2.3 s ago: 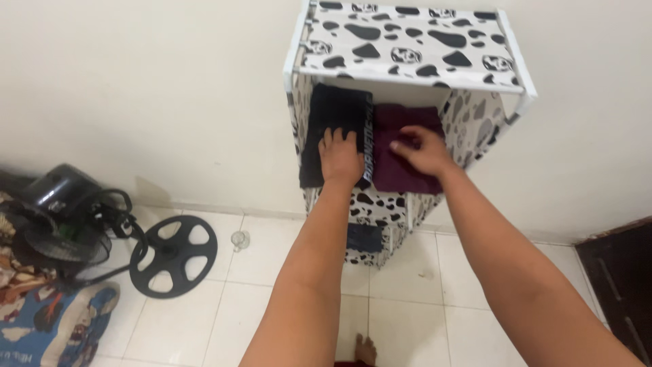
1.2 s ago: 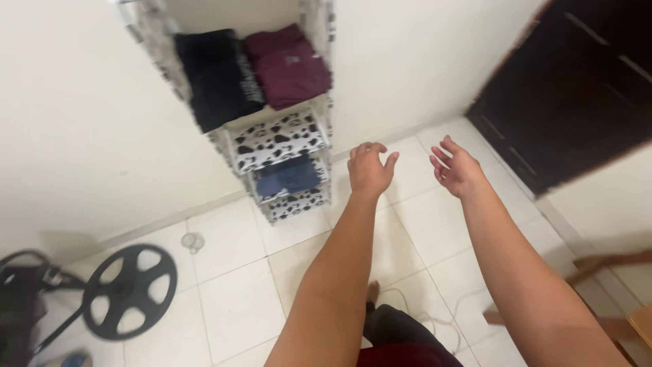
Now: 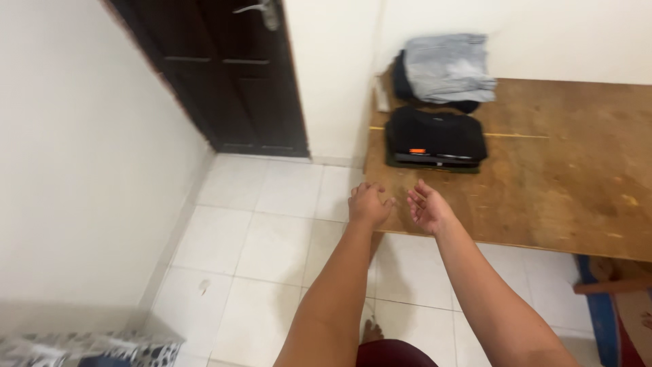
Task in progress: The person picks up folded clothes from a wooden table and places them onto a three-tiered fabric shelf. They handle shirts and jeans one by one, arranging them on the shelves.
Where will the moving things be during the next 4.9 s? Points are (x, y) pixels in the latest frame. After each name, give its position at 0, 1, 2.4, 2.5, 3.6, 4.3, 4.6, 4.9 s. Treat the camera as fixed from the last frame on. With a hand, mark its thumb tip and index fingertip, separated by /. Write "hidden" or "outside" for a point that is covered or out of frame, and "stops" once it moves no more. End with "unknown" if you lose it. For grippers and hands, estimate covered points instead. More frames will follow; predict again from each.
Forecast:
black T-shirt with orange patch: (435, 135) (435, 135) (433, 127) (435, 130) (455, 139) (492, 107) (487, 124) (475, 135)
left hand: (393, 201)/(382, 190) (429, 163)/(418, 157) (418, 150)/(375, 152) (416, 155)/(374, 171) (421, 157)/(421, 154) (417, 109)/(444, 88) (425, 124)/(439, 104) (414, 137)/(422, 117)
right hand: (421, 181)/(416, 188) (512, 160)/(473, 170) (462, 149)/(468, 149) (464, 143)/(471, 139) (494, 154)/(476, 153) (537, 118)/(512, 109) (535, 119)/(501, 117) (529, 119)/(487, 117)

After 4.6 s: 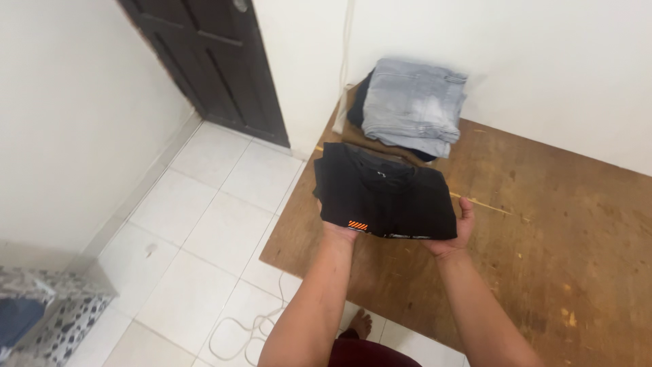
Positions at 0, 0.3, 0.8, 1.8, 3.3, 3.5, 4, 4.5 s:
black T-shirt with orange patch: (385, 196) (361, 209) (257, 250) outside outside outside outside outside
left hand: (326, 176)/(349, 157) (305, 188)/(320, 169) (200, 238)/(215, 216) outside outside outside outside outside
right hand: (462, 198)/(429, 183) (449, 199)/(409, 181) (374, 203)/(328, 194) (139, 280)/(97, 312) outside outside outside outside

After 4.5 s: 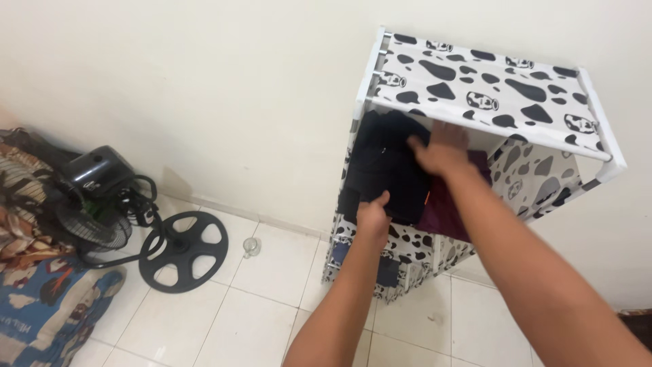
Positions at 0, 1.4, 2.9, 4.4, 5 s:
black T-shirt with orange patch: (389, 173) (388, 158) (403, 173) hidden hidden
left hand: (389, 191)/(381, 190) (415, 202)/(400, 163) outside outside outside
right hand: (409, 140)/(440, 112) (396, 190)/(413, 150) outside outside outside

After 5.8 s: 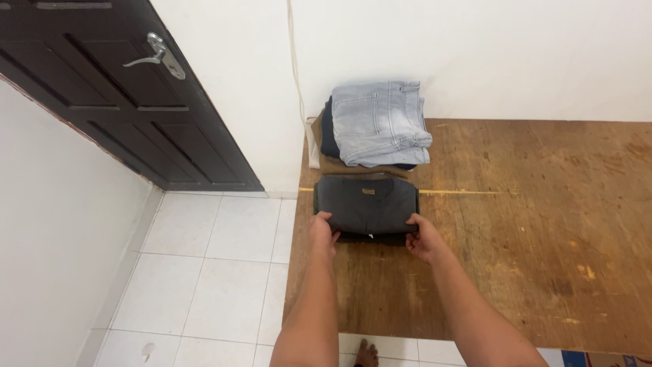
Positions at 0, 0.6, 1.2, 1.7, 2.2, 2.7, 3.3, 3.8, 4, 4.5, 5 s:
dark gray T-shirt with tan label: (367, 205) (365, 205) (367, 197) (360, 210) (308, 248) outside outside outside outside outside outside
left hand: (327, 214)/(326, 213) (324, 205)/(330, 200) (340, 195)/(351, 186) (297, 223)/(323, 203) (238, 244)/(278, 214) outside/(149, 324) outside outside outside outside outside
right hand: (409, 218)/(410, 221) (413, 206)/(411, 210) (424, 226)/(408, 232) (437, 198)/(395, 171) (382, 217)/(359, 197) (271, 285)/(233, 269) outside outside outside outside outside

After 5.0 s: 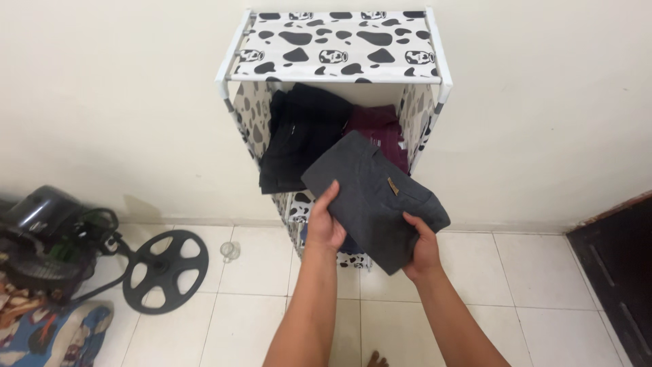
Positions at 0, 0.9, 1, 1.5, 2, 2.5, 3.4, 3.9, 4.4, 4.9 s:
dark gray T-shirt with tan label: (375, 201) (380, 156) (380, 154) (377, 144) (367, 135) (370, 141) (375, 139) (365, 150) stops
left hand: (333, 181)/(348, 172) (372, 118)/(373, 112) (370, 119)/(371, 112) (363, 152)/(362, 123) (366, 169)/(366, 146) (361, 178)/(366, 115) (367, 180)/(368, 136) (376, 201)/(361, 170) (400, 278)/(399, 249) outside/(479, 350)
right hand: (408, 214)/(394, 207) (377, 177)/(387, 171) (378, 177)/(389, 169) (401, 165)/(399, 169) (365, 158)/(364, 127) (367, 215)/(373, 152) (367, 197)/(373, 153) (386, 220)/(380, 187) (467, 273)/(478, 259) outside

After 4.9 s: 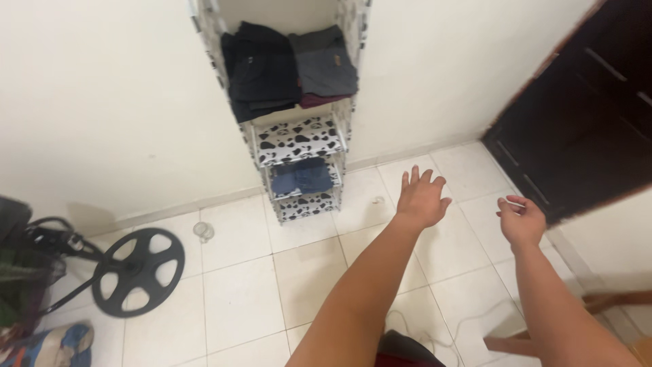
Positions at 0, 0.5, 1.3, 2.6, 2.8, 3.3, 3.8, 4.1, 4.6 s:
left hand: (447, 202)/(441, 182) (559, 255)/(542, 232) outside outside outside outside/(637, 300) outside outside outside
right hand: (499, 202)/(506, 199) (563, 255)/(571, 258) outside outside outside outside outside outside outside

